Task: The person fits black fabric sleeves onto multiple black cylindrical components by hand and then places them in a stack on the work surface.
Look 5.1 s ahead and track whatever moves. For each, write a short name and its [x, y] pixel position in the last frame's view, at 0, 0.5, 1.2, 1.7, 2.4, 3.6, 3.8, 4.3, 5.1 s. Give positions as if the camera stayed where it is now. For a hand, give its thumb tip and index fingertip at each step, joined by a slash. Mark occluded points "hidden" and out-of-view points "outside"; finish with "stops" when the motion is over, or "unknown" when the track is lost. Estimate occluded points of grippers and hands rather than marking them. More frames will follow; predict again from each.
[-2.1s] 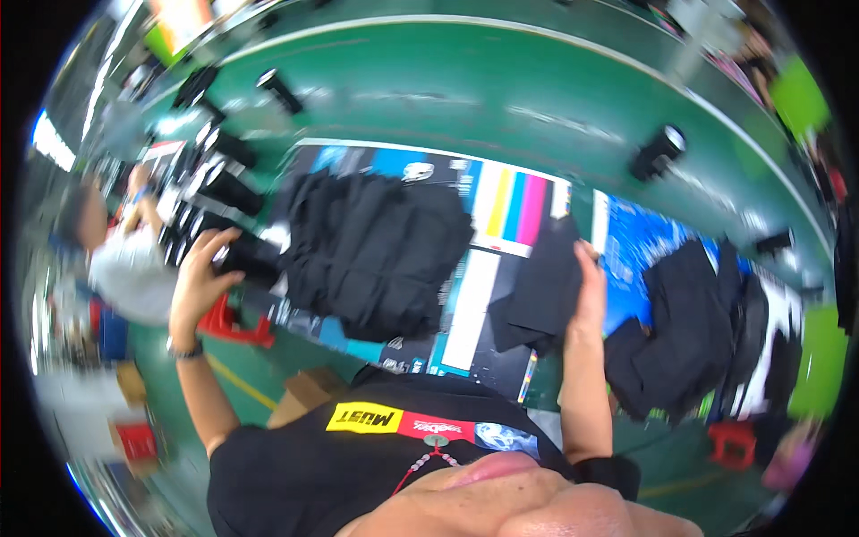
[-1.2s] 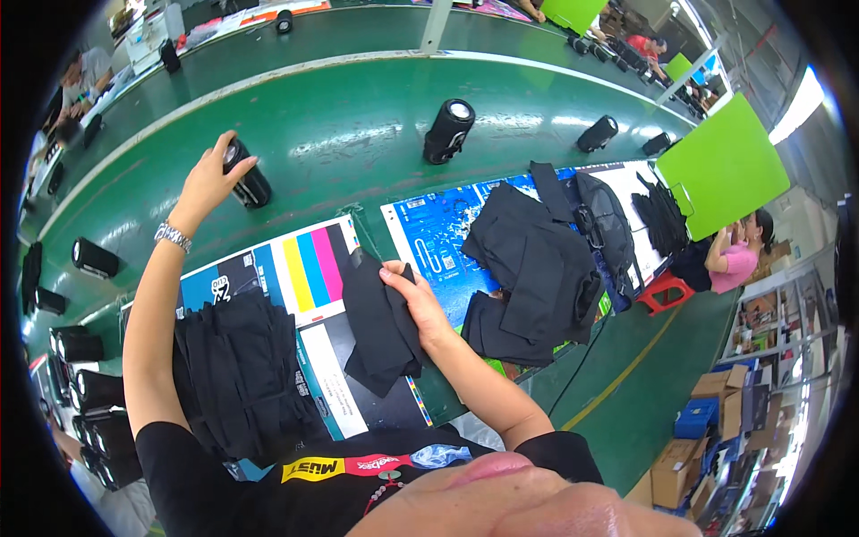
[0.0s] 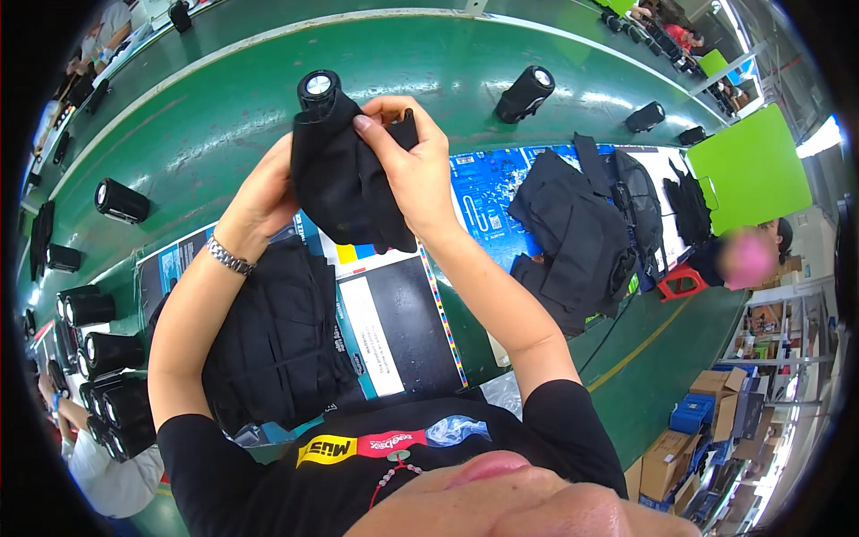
black cylindrical speaker: [318, 94] [318, 94] [318, 94] [318, 94] [394, 92] [410, 71] [380, 79] [389, 82] [426, 93]
black fabric sleeve: [338, 175] [320, 177] [358, 87] [374, 87] [397, 113] [388, 59] [374, 71] [380, 64] [413, 84]
left hand: [307, 131]/[333, 124] [298, 156]/[315, 158] [336, 67]/[341, 69] [370, 54]/[373, 67] [376, 89]/[370, 95] [338, 60]/[342, 62] [366, 55]/[368, 49] [383, 59]/[367, 59] [422, 68]/[412, 65]
right hand: [358, 124]/[366, 115] [349, 138]/[351, 140] [385, 61]/[388, 64] [394, 82]/[389, 88] [416, 105]/[420, 106] [381, 93]/[392, 79] [365, 112]/[380, 87] [376, 102]/[385, 92] [434, 121]/[438, 101]

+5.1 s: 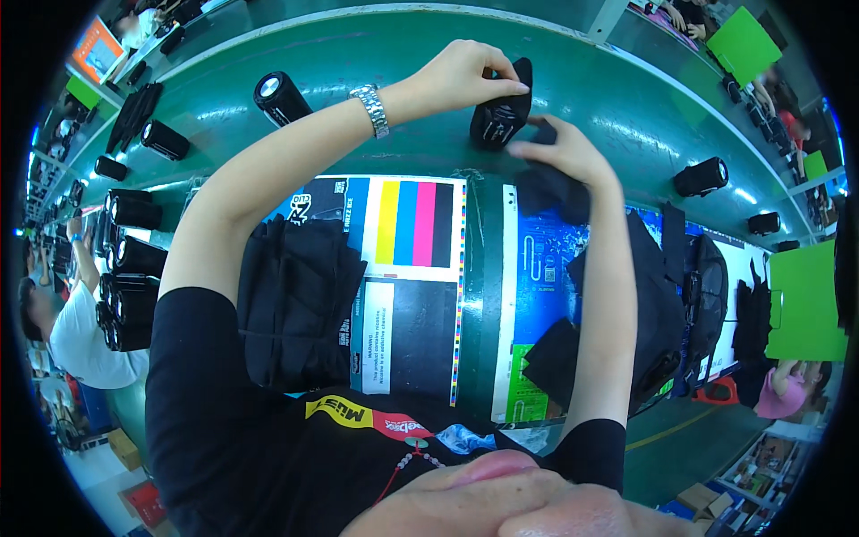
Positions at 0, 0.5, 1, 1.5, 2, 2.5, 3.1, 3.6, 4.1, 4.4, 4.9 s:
black cylindrical speaker: [497, 118] [519, 112] [531, 117] [530, 146] stops
black cylindrical speaker: [282, 101] [282, 101] [282, 101] [282, 101] [282, 101] [282, 101] [282, 101] [282, 101] [282, 101] [282, 101] [427, 101]
black fabric sleeve: [507, 99] [517, 114] [529, 130] hidden hidden hidden hidden hidden hidden hidden hidden
black fabric sleeve: hidden hidden hidden [560, 170] [425, 156] [395, 174] [370, 142] [405, 82] [427, 86] [437, 94] [456, 114]
black fabric sleeve: hidden hidden hidden hidden [459, 262] [423, 258] [439, 211] [440, 149] [477, 150] [483, 153] [491, 179]
left hand: [520, 85]/[511, 78] [510, 54]/[536, 79] [516, 76]/[532, 95] [534, 142]/[526, 146] [392, 145]/[407, 146] [361, 137]/[405, 141] [341, 104]/[354, 101] [374, 60]/[376, 64] [404, 68]/[404, 75] [431, 50]/[441, 62] [441, 89]/[432, 86]
right hand: [523, 145]/[535, 123] [547, 66]/[528, 79] [562, 99]/[554, 110] [605, 105]/[591, 92] [466, 167]/[462, 153] [434, 175]/[439, 160] [399, 117]/[397, 112] [421, 53]/[424, 51] [453, 63]/[457, 74] [458, 71]/[462, 84] [477, 106]/[479, 115]

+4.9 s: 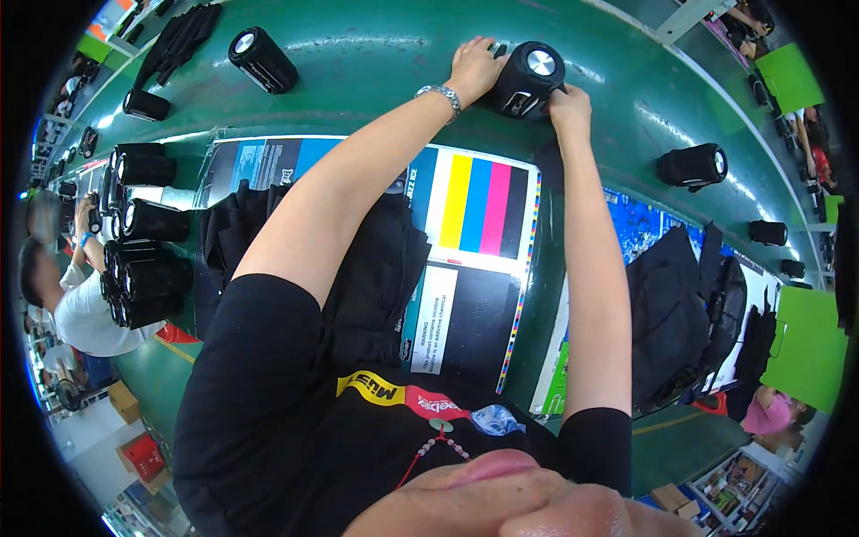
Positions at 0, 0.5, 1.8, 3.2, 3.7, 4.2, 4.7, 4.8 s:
black cylindrical speaker: [526, 81] [557, 95] [572, 103] [626, 140] [654, 175] [639, 137] [645, 150] [645, 150]
black fabric sleeve: [521, 89] [531, 95] [544, 69] [586, 112] [612, 122] [611, 133] hidden hidden
black fabric sleeve: [550, 164] [556, 160] [550, 178] [574, 163] [625, 193] [594, 171] [618, 178] [670, 202]
left hand: [508, 59]/[495, 53] [558, 45]/[545, 34] [556, 55]/[538, 52] [623, 88]/[605, 85] [646, 108]/[630, 97] [613, 61]/[634, 95] [615, 68]/[613, 84] [625, 64]/[617, 76]
right hand: [549, 87]/[547, 95] [556, 96]/[559, 93] [529, 86]/[549, 76] [576, 93]/[573, 92] [619, 148]/[622, 130] [645, 88]/[626, 85] [690, 141]/[662, 132] [729, 172]/[700, 147]

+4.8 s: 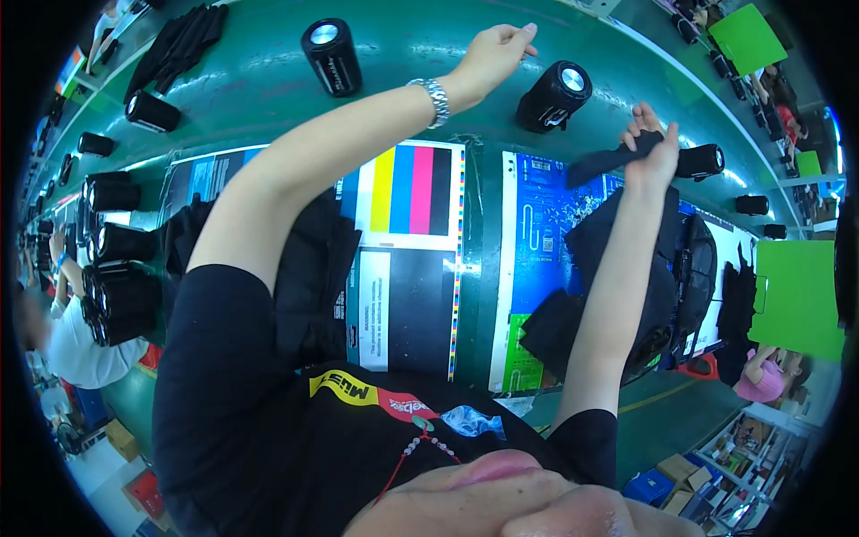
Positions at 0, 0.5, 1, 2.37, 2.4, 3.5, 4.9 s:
black cylindrical speaker: [331, 56] [331, 56] [331, 56] [331, 56] [331, 56] [414, 34] [449, 72]
black fabric sleeve: [611, 158] [461, 94] [395, 102] [419, 48] [423, 53] [436, 47] [454, 59]
left hand: [532, 27]/[531, 43] [467, 69]/[470, 69] [378, 67]/[378, 50] [406, 19]/[409, 31] [423, 15]/[427, 28] outside [465, 46]/[458, 37]
right hand: [669, 117]/[634, 98] [588, 57]/[508, 43] [412, 101]/[407, 69] [446, 44]/[441, 48] [448, 46]/[444, 50] [479, 47]/[439, 52] [448, 64]/[458, 46]

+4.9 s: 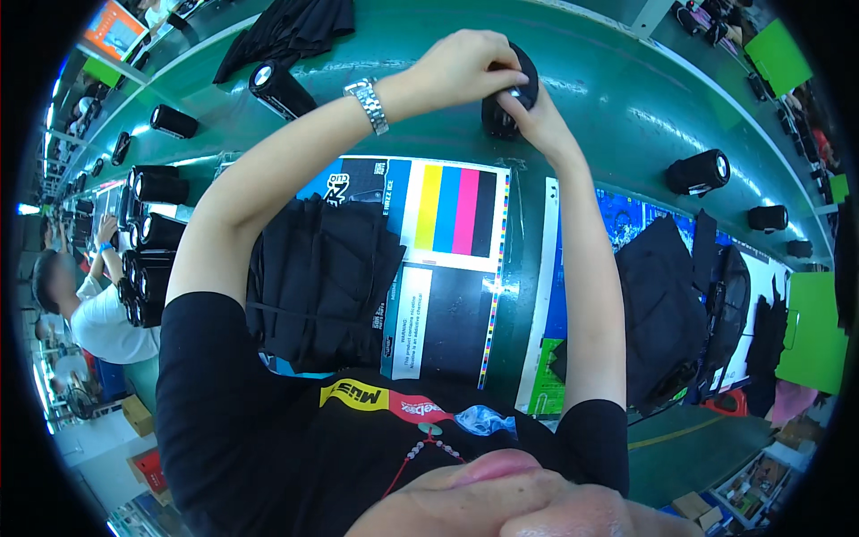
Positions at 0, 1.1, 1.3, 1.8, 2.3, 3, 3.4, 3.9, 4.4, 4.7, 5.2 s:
black cylindrical speaker: [507, 102] [550, 108] [573, 117] [573, 117] [573, 117] [573, 117] [573, 117] [573, 117] hidden hidden hidden
black fabric sleeve: [513, 89] [546, 115] hidden hidden hidden hidden hidden hidden hidden hidden hidden
black fabric sleeve: hidden hidden hidden hidden [286, 221] [269, 199] [291, 253] [380, 172] [413, 60] [444, 68] [465, 82]
left hand: [523, 77]/[517, 67] [520, 58]/[527, 77] [490, 60]/[482, 65] [304, 314]/[267, 256] [277, 312]/[245, 265] [271, 317]/[238, 262] [260, 251]/[249, 219] [328, 127]/[358, 143] [385, 40]/[384, 43] [411, 56]/[410, 61] [472, 35]/[478, 51]
right hand: [506, 93]/[516, 75] [587, 89]/[572, 94] [635, 107]/[622, 112] [354, 88]/[379, 77] [269, 187]/[286, 186] [262, 130]/[265, 133] [285, 154]/[276, 169] [412, 112]/[393, 108] [438, 34]/[440, 30] [467, 41]/[464, 43] [498, 64]/[493, 71]

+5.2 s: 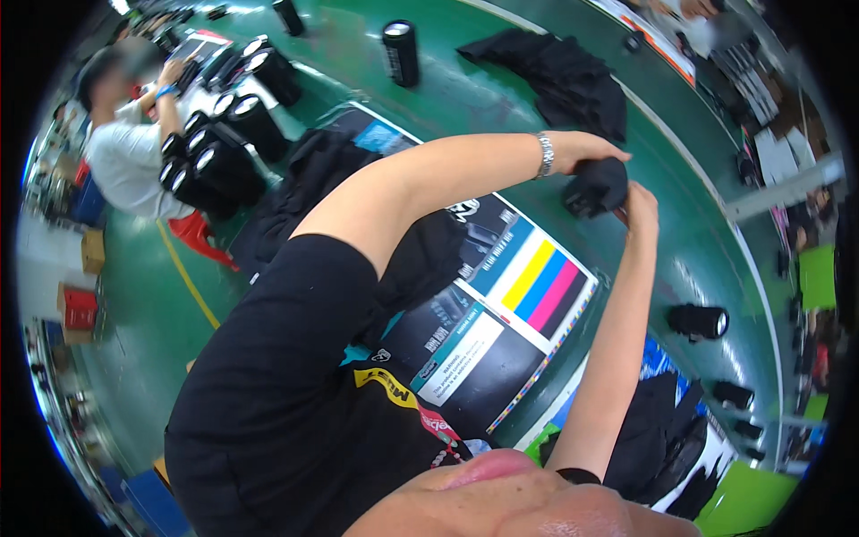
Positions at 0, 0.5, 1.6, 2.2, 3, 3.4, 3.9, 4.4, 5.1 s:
black cylindrical speaker: [585, 199] [611, 208] [649, 224] [638, 241] [642, 243] [651, 260] [681, 307] [693, 334] hidden
black fabric sleeve: [599, 185] [602, 212] [660, 210] [641, 231] [647, 242] [647, 266] hidden hidden hidden
pile of black fabric sleeves: [557, 78] [557, 78] [557, 78] [557, 78] [557, 78] [557, 78] [557, 78] [635, 148] [646, 283]
left hand: [632, 158]/[625, 170] [600, 182]/[595, 172] [580, 163]/[587, 188] [666, 220]/[651, 214] [661, 205]/[667, 225] [654, 227]/[652, 249] [618, 155]/[605, 139] [630, 109]/[595, 77] [678, 253]/[667, 166]
right hand: [629, 187]/[622, 190] [618, 223]/[613, 218] [645, 218]/[675, 222] [638, 234]/[662, 236] [687, 244]/[669, 222] [674, 266]/[677, 260] [688, 289]/[709, 306] [672, 155]/[697, 174] [638, 287]/[661, 260]

